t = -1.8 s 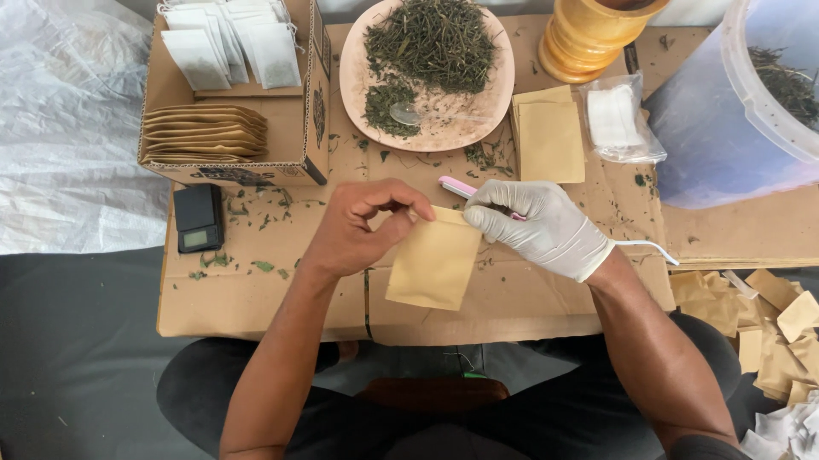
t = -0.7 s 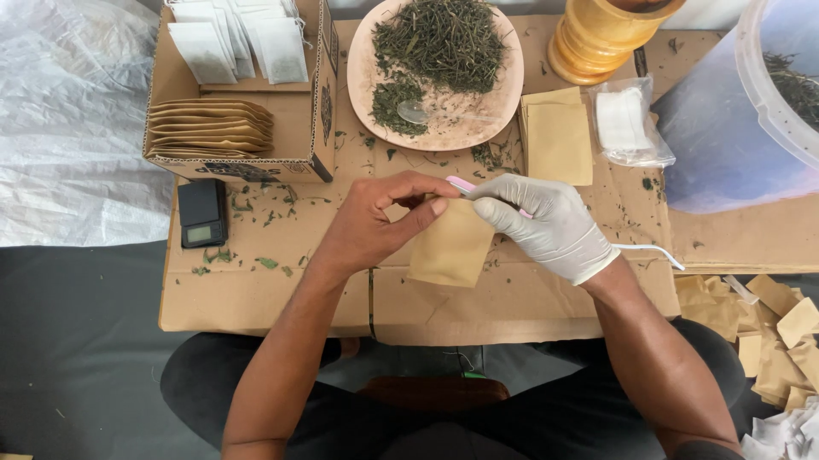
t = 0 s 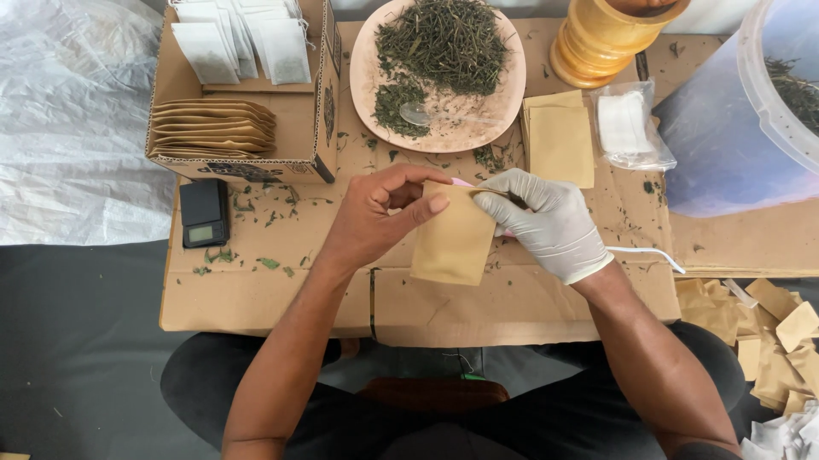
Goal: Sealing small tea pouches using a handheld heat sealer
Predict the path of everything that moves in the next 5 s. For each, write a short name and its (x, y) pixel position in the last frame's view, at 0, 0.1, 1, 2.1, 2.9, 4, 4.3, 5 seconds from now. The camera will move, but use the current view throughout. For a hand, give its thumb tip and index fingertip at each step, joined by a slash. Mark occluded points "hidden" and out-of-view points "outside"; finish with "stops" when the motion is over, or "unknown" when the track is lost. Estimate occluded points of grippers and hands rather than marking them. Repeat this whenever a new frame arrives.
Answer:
brown paper pouch: (454, 235) (456, 238) (439, 168) (447, 194) (444, 207) stops
pink handheld heat sealer: (493, 210) (493, 210) (493, 210) (546, 215) (467, 191) (458, 183) (429, 193) (446, 192)
left hand: (445, 201)/(448, 179) (445, 193)/(449, 182) (425, 195)/(424, 166) (433, 207)/(434, 190) (431, 218)/(433, 202) (430, 213)/(434, 204) (421, 208)/(429, 189) (429, 227)/(434, 211)
right hand: (478, 199)/(478, 195) (480, 198)/(479, 195) (514, 206)/(524, 156) (529, 245)/(543, 180) (480, 216)/(486, 175) (479, 212)/(482, 175) (473, 213)/(479, 178) (474, 205)/(480, 174)

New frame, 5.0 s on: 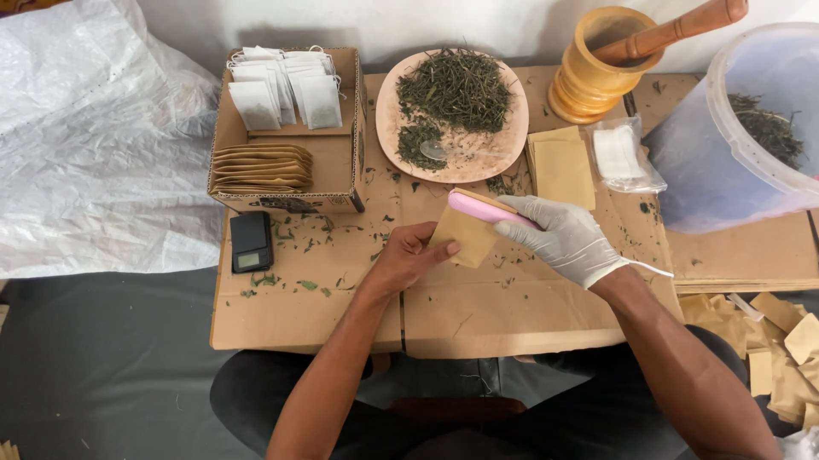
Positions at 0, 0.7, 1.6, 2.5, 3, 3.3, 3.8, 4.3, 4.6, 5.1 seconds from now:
brown paper pouch: (467, 231) (470, 230) (467, 244) (461, 251) (458, 250) (458, 250) (458, 251) (457, 249) (458, 247) (455, 241)
pink handheld heat sealer: (494, 212) (493, 214) (486, 223) (482, 226) (481, 226) (479, 225) (479, 224) (480, 223) stops
left hand: (452, 247)/(456, 233) (453, 249)/(456, 238) (469, 262)/(466, 249) (460, 253)/(463, 246) (455, 250)/(458, 246) (457, 250)/(460, 245) (459, 249)/(460, 246) (460, 247)/(461, 246) (457, 243)/(461, 244) (450, 229)/(452, 242)
right hand: (495, 226)/(498, 199) (499, 226)/(494, 207) (496, 233)/(490, 239) (480, 242)/(481, 216) (478, 240)/(481, 210) (477, 240)/(479, 208) (478, 240)/(481, 209) (480, 238)/(482, 206) (480, 236)/(483, 205) (478, 230)/(481, 201)

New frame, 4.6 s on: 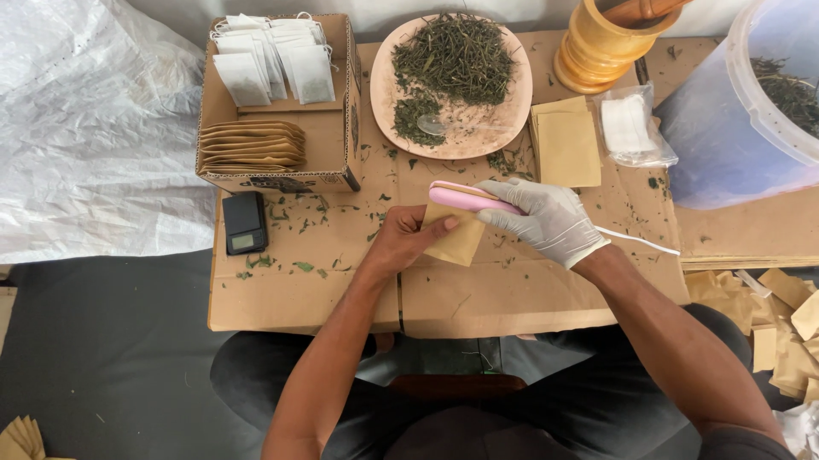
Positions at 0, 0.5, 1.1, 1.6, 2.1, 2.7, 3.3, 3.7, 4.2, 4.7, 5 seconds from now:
left hand: (455, 223)/(459, 225) (447, 208)/(450, 222) stops

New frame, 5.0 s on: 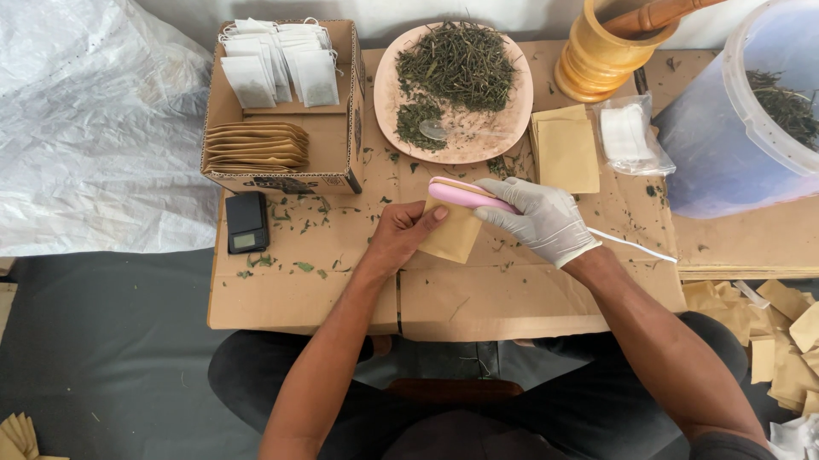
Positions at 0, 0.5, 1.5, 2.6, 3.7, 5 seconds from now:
brown paper pouch: (452, 225) (453, 225) (452, 225) (452, 224) (429, 198) (442, 176)
pink handheld heat sealer: (476, 197) (474, 197) (474, 196) (473, 198) (512, 199) (488, 209)
left hand: (442, 211)/(443, 225) (442, 210)/(443, 224) (442, 210)/(445, 220) (442, 210)/(443, 223) (424, 189)/(431, 187) (426, 176)/(440, 168)
right hand: (476, 212)/(478, 181) (475, 211)/(477, 181) (471, 211)/(477, 180) (472, 212)/(476, 180) (510, 217)/(514, 179) (482, 198)/(486, 187)

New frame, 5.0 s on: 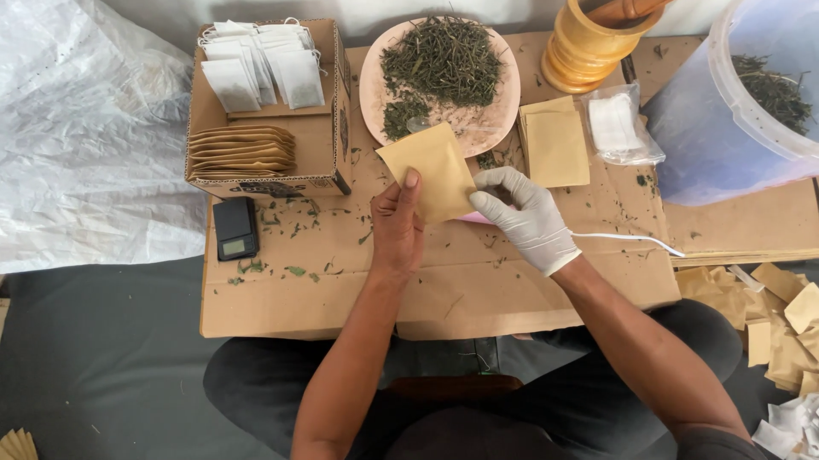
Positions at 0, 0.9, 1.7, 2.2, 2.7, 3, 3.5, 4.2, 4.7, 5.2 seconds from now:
brown paper pouch: (430, 172) (442, 210) (271, 93) (262, 114) (257, 119) (257, 123) hidden hidden hidden hidden
pink handheld heat sealer: (481, 216) (481, 216) (481, 216) (481, 216) (486, 216) (494, 216) (503, 220) stops
white tea bag with string: (230, 84) (230, 84) (230, 84) (230, 84) (230, 84) (230, 84) (230, 84) (243, 82) (242, 81) (336, 129)
left hand: (414, 173)/(428, 165) (433, 209)/(441, 202) (247, 78)/(250, 82) (241, 101)/(246, 102) (234, 114)/(243, 117) (231, 117)/(247, 124) (220, 74)/(229, 64) (222, 81)/(221, 54) (215, 75)/(221, 62) unknown
right hand: (471, 193)/(475, 182) (463, 201)/(462, 200) (541, 176)/(538, 160) (516, 208)/(519, 179) (501, 228)/(501, 187) (509, 229)/(510, 200) (509, 235)/(508, 189) (483, 259)/(472, 250) (483, 259)/(472, 251) (481, 243)/(467, 226)

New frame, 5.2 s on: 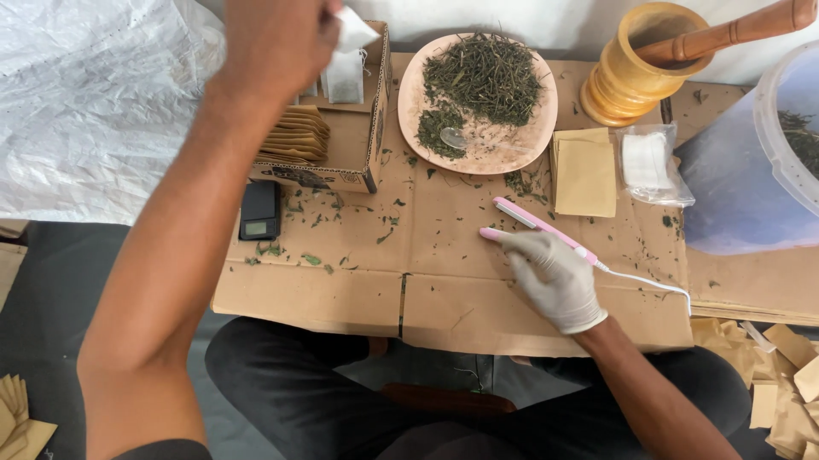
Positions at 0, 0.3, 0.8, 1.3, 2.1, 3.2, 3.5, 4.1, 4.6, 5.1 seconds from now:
pink handheld heat sealer: (537, 231) (537, 231) (537, 231) (537, 231) (545, 232) (593, 231) (583, 228) (528, 222) (523, 230) (519, 228)
white tea bag with string: (379, 121) (483, 186) (512, 196) (513, 198) (473, 197) (489, 228) (497, 230) (494, 229) (501, 236) (504, 236)
right hand: (500, 253)/(489, 235) (516, 208)/(529, 160) (512, 195)/(506, 199) (511, 198)/(516, 194) (551, 246)/(565, 206) (580, 255)/(587, 211) (555, 248)/(564, 204) (523, 242)/(523, 203) (514, 246)/(507, 212) (510, 243)/(504, 212)

